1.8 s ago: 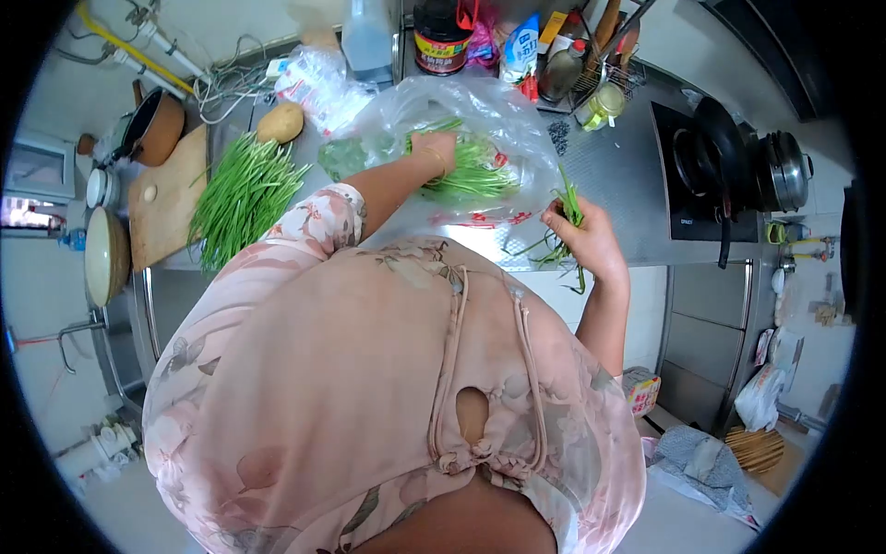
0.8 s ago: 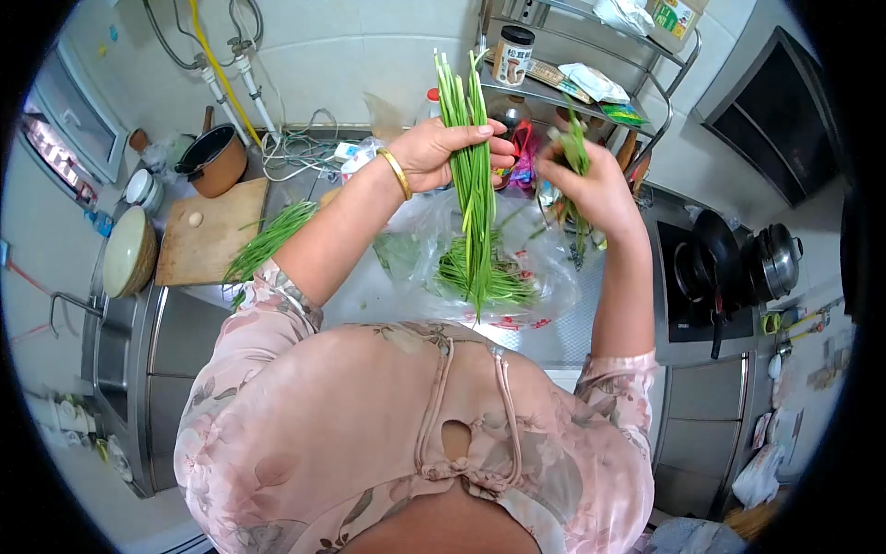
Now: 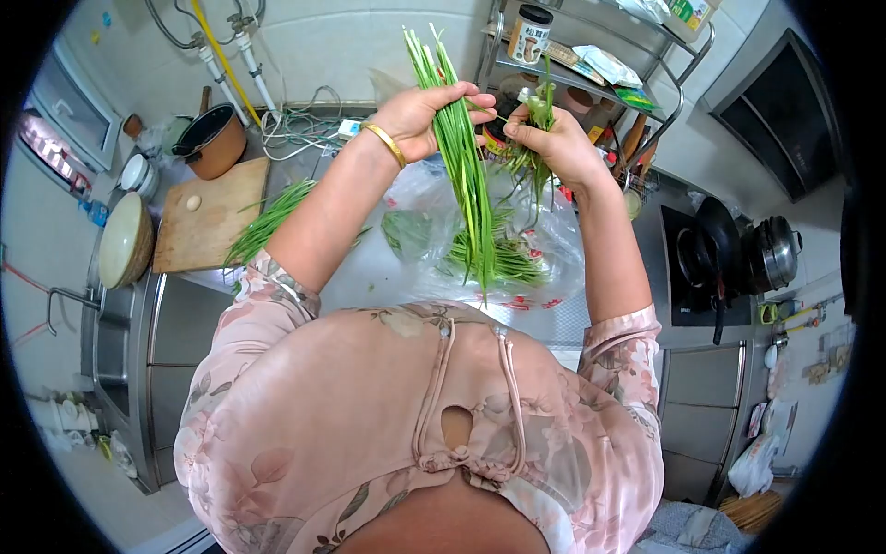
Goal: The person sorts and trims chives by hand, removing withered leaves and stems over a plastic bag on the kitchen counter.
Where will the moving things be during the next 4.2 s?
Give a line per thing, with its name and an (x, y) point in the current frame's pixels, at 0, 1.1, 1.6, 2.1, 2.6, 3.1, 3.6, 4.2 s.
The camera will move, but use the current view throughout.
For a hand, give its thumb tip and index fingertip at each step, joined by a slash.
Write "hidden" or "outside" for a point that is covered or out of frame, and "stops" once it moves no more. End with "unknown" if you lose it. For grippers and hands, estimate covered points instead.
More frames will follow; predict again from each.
bunch of green chives: (461, 155) (472, 160) (471, 169) (478, 180) (472, 169) stops
handful of withered chive scraps: (536, 136) (527, 154) (548, 145) (533, 146) (553, 172) (512, 176) (532, 171) (522, 172)
left hand: (462, 84)/(477, 90) (470, 94)/(482, 102) (490, 112)/(497, 124) (511, 132)/(515, 139) (480, 107)/(488, 116) (476, 110)/(486, 117) (480, 115)/(488, 123) (475, 110)/(482, 118)
right hand: (509, 130)/(509, 129) (497, 154)/(499, 149) (533, 124)/(531, 128) (515, 125)/(515, 131) (529, 162)/(527, 151) (486, 185)/(482, 170) (514, 165)/(511, 163) (502, 160)/(500, 159)

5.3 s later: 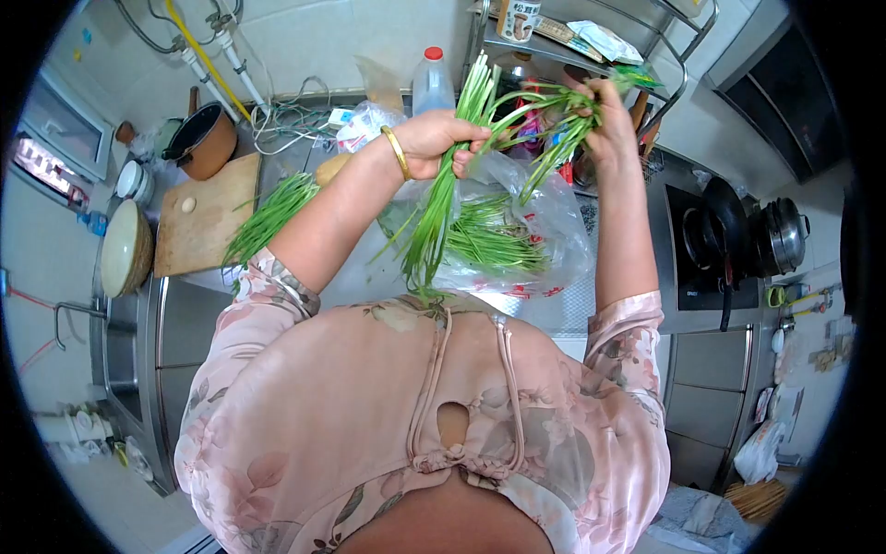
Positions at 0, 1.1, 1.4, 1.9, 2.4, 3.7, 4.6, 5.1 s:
bunch of green chives: (448, 169) (470, 149) (464, 138) (463, 139) (460, 146) (451, 156) (442, 150) (444, 148)
handful of withered chive scraps: (576, 116) (509, 168) (550, 138) (508, 150) (527, 152) (482, 151) (544, 162) (493, 167)
left hand: (490, 133)/(503, 140) (445, 78)/(459, 80) (439, 76)/(451, 78) (443, 77)/(463, 85) (454, 86)/(470, 98) (448, 89)/(447, 98) (409, 78)/(417, 83) (419, 73)/(425, 79)
right hand: (591, 80)/(594, 88) (482, 165)/(476, 163) (517, 130)/(527, 130) (476, 154)/(481, 146) (497, 149)/(503, 145) (461, 151)/(457, 146) (522, 150)/(517, 152) (466, 178)/(472, 174)

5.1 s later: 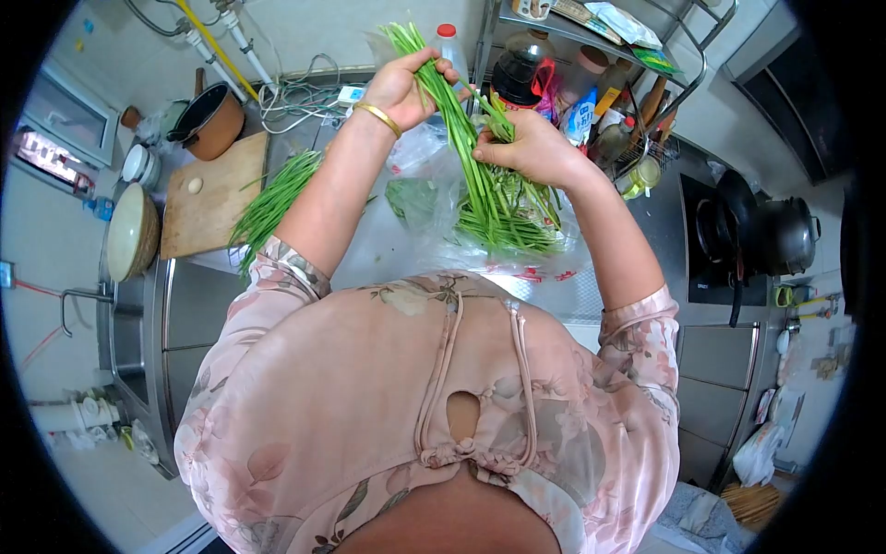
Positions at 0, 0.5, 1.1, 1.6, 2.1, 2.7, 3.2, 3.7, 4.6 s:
bunch of green chives: (458, 125) (460, 128) (464, 123) (466, 123) (446, 128) (439, 137) (440, 130) (466, 128) (470, 125)
handful of withered chive scraps: (509, 145) (542, 130) (502, 136) (506, 139) (515, 141) (512, 138) (502, 139) (519, 120) (548, 175)
left hand: (432, 47)/(438, 53) (425, 57)/(432, 65) (437, 56)/(444, 64) (441, 58)/(448, 66) (448, 63)/(452, 71) (454, 66)/(454, 75) (465, 64)/(463, 71) (451, 56)/(459, 65) (425, 52)/(436, 59)
right hand: (481, 156)/(487, 153) (522, 123)/(517, 110) (476, 140)/(478, 130) (476, 140)/(479, 139) (489, 136)/(490, 136) (481, 124)/(481, 124) (480, 127)/(480, 132) (500, 95)/(498, 94) (519, 177)/(525, 177)

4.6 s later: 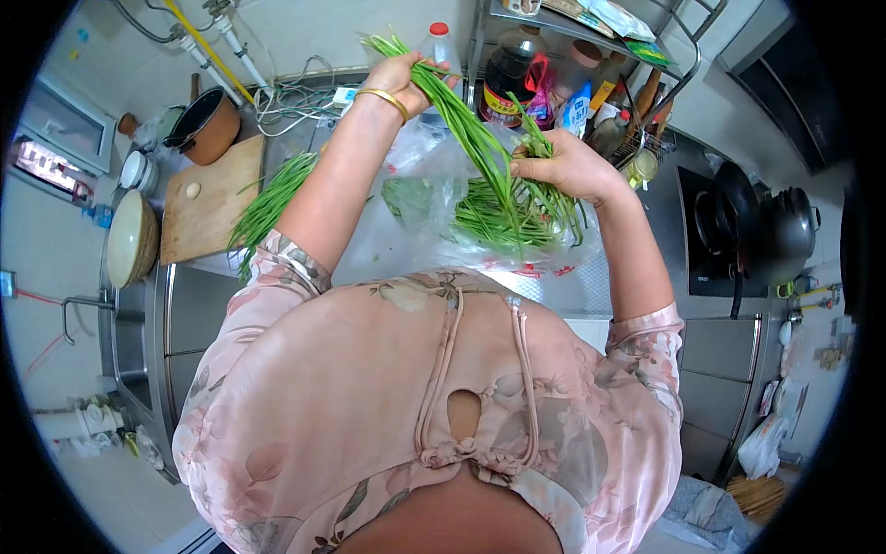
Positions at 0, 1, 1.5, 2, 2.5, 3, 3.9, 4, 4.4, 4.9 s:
bunch of green chives: (462, 122) (420, 110) (410, 112) (415, 106) (415, 110) (414, 106) (429, 104) (429, 103) (426, 107) (413, 119)
handful of withered chive scraps: (541, 169) (561, 224) (536, 166) (459, 143) (478, 139) (491, 143) (512, 135) (504, 140) (487, 126) (507, 124)
left hand: (416, 50)/(426, 57) (379, 27)/(383, 40) (381, 36)/(391, 24) (387, 37)/(399, 27) (404, 42)/(406, 35) (419, 45)/(431, 51) (409, 39)/(432, 34) (410, 41)/(432, 34) (406, 41)/(427, 35) (416, 54)/(438, 62)
right hand: (512, 172)/(518, 172) (540, 225)/(547, 224) (515, 160)/(512, 160) (437, 150)/(447, 135) (452, 135)/(454, 136) (472, 138)/(469, 142) (492, 140)/(483, 133) (483, 140)/(480, 133) (455, 126)/(457, 124) (481, 112)/(482, 115)

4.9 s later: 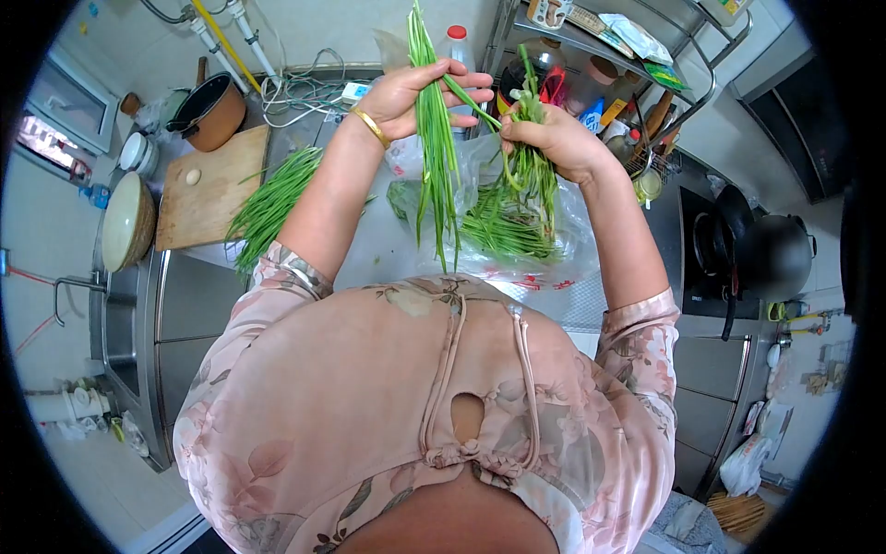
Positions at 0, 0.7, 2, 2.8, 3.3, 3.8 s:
bunch of green chives: (435, 127) (438, 130) (452, 129) (454, 122) (453, 126) (459, 121)
handful of withered chive scraps: (529, 141) (545, 163) (531, 169) (510, 147) (553, 153) (510, 148)
left hand: (443, 61)/(465, 71) (414, 45)/(429, 46) (423, 46)/(424, 52) (436, 52)/(435, 60) stops
right hand: (504, 127)/(504, 129) (517, 172)/(521, 167) (507, 160)/(506, 160) (487, 139)/(488, 136) (538, 139)/(532, 135) (489, 140)/(491, 139)

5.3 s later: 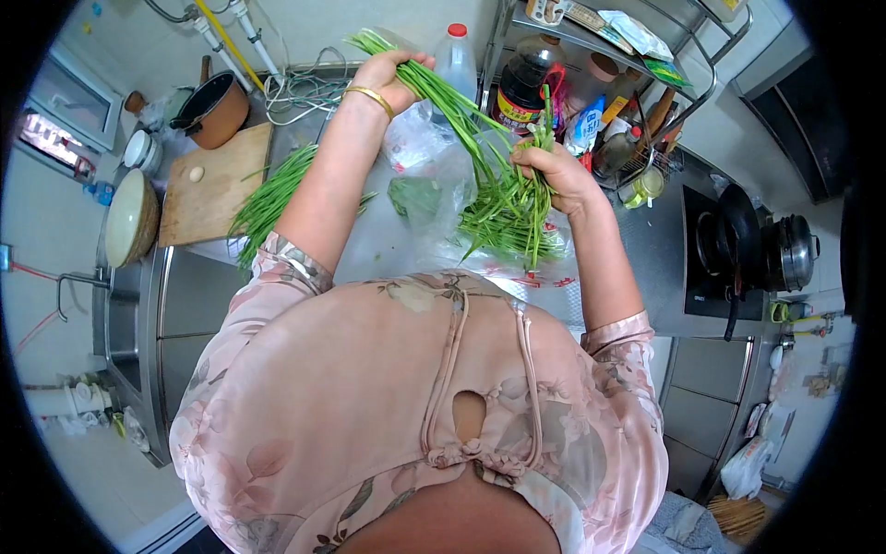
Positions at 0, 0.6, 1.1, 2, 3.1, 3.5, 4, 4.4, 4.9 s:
bunch of green chives: (446, 102) (447, 95) (437, 102) (320, 136) hidden hidden hidden hidden hidden
handful of withered chive scraps: (536, 173) (515, 159) (500, 155) (604, 203) (573, 256) (597, 291) (609, 261) (604, 215) (611, 133)
bunch of green chives: hidden hidden hidden hidden hidden (507, 223) (520, 191) (503, 98) (460, 86)
left hand: (406, 53)/(415, 54) (413, 52)/(419, 53) (408, 57)/(413, 61) (327, 90)/(331, 92) (520, 246)/(523, 239) (513, 249)/(518, 242) (518, 209)/(520, 193) (508, 54)/(517, 67) (408, 19)/(427, 13)
right hand: (515, 155)/(513, 156) (500, 157)/(510, 146) (484, 148)/(483, 140) (590, 185)/(592, 193) (563, 242)/(567, 240) (590, 274)/(591, 272) (600, 245)/(599, 244) (591, 199)/(591, 194) (588, 127)/(588, 119)

